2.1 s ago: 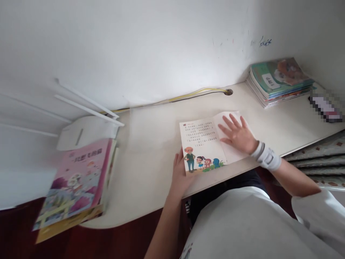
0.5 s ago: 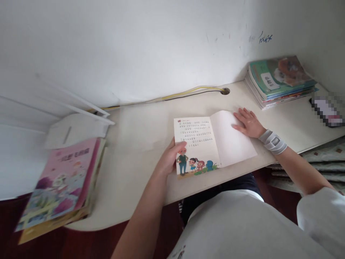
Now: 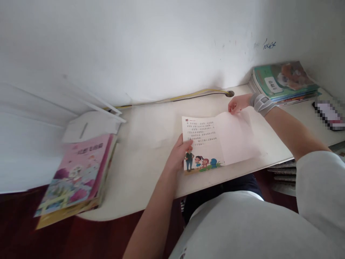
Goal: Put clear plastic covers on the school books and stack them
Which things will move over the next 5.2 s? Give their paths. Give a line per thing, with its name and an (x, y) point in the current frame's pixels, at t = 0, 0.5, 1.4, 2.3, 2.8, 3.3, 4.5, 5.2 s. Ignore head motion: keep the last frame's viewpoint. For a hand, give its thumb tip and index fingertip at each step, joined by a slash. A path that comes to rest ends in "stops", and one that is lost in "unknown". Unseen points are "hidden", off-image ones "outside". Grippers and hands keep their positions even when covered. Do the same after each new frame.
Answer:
yellow storybook with a house on the cover: (217, 142) (218, 140) (221, 140) (223, 140) (221, 141) (244, 137) (243, 136) (240, 138)
clear plastic book cover: (237, 137) (236, 137) (235, 137) (237, 137) (236, 137) (214, 139) stops
right hand: (231, 115)/(229, 114) (234, 115)/(233, 115) (232, 151)/(231, 133) (228, 155)/(229, 138) (233, 138)/(233, 129) (248, 131)/(246, 121) (257, 136)/(256, 126) (215, 141)/(213, 126)

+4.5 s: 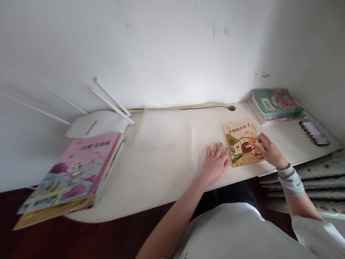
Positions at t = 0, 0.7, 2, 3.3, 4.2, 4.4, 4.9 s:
yellow storybook with a house on the cover: (244, 143) (242, 144) (238, 147) (237, 147) (236, 147) (236, 147) (234, 146)
clear plastic book cover: (215, 146) (215, 146) (210, 150) (210, 150) (211, 151) (210, 151) (208, 151)
left hand: (229, 160)/(228, 148) (222, 168)/(210, 145) (222, 171)/(209, 149) (223, 172)/(208, 150) (225, 174)/(214, 150) (224, 173)/(213, 150) (222, 174)/(214, 153)
right hand: (256, 143)/(255, 135) (219, 145)/(218, 133) (215, 138)/(217, 123) (218, 141)/(219, 130) (214, 138)/(215, 133) (213, 135)/(213, 129) (225, 171)/(219, 158)

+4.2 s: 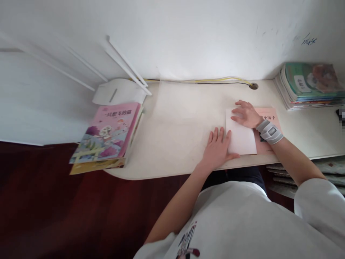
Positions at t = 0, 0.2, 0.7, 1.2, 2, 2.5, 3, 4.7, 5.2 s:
yellow storybook with a house on the cover: (253, 131) (253, 131) (252, 129) (250, 130) (250, 131) (249, 131) (251, 131) (258, 134) (262, 140)
clear plastic book cover: (224, 131) (222, 131) (221, 131) (214, 131) (215, 131) (218, 131) (226, 128) (235, 126) (248, 135)
left hand: (239, 155)/(229, 131) (238, 155)/(229, 131) (236, 156)/(229, 134) (206, 121)/(206, 118) (213, 125)/(211, 116) (217, 123)/(216, 113) (226, 143)/(226, 131) (236, 119)/(251, 113) (272, 162)/(266, 136)
right hand: (231, 118)/(231, 112) (230, 115)/(230, 108) (239, 153)/(234, 139) (235, 149)/(231, 132) (237, 141)/(238, 121) (233, 132)/(235, 115) (233, 127)/(234, 113) (245, 118)/(243, 106) unknown

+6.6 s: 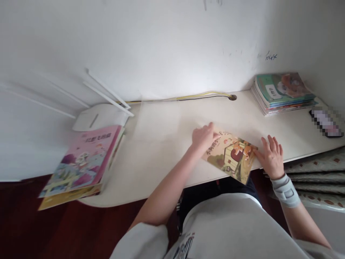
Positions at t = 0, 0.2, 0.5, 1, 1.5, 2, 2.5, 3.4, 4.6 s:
yellow storybook with a house on the cover: (231, 154) (227, 156) (227, 156) (218, 142) stops
clear plastic book cover: (231, 152) (227, 152) (227, 151) (218, 139) stops
left hand: (220, 133)/(214, 126) (211, 132)/(206, 135) (210, 131)/(210, 132) (193, 127)/(193, 129) (206, 131)/(205, 120) (219, 140)/(216, 127) (208, 137)/(203, 127) (196, 130)/(196, 121) (213, 133)/(215, 125)
right hand: (255, 149)/(261, 139) (252, 142)/(258, 141) (252, 140)/(256, 137) (232, 121)/(234, 120) (235, 120)/(233, 120) (208, 135)/(206, 128) (220, 136)/(223, 124) (224, 127)/(222, 122) (215, 136)/(215, 126)

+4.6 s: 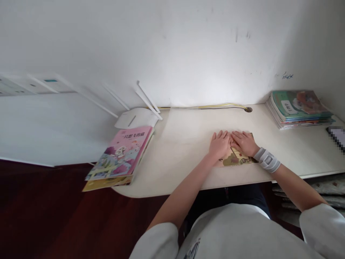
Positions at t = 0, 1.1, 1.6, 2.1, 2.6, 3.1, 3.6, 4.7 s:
yellow storybook with a house on the cover: (235, 150) (260, 169) (280, 131) (297, 101) (300, 102) stops
clear plastic book cover: (235, 150) (260, 169) (280, 131) (297, 101) (300, 102) stops
clear plastic book cover: (182, 124) (182, 124) (182, 124) (182, 124) (182, 124) (182, 127) (239, 101) (227, 141)
left hand: (230, 141)/(231, 134) (239, 159)/(238, 147) (236, 155)/(235, 143) (238, 155)/(237, 144) (201, 132)/(193, 124) (191, 130)/(190, 126) (224, 124)/(235, 112) (147, 152)/(133, 146)
right hand: (232, 144)/(231, 135) (287, 176)/(282, 173) unknown

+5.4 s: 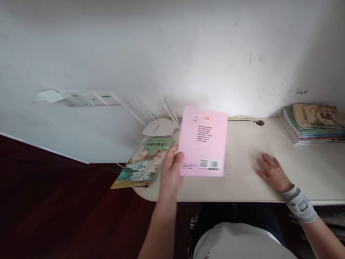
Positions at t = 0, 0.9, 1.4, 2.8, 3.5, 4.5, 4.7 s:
pink storybook: hidden (221, 155) (221, 156) (229, 152) (230, 154) (231, 156) (232, 156)
right hand: (258, 170)/(258, 159) (242, 169)/(240, 157) (231, 178)/(233, 155) (262, 161)/(261, 152) (266, 158)/(264, 149) (264, 157)/(264, 147) (263, 159)/(263, 149)

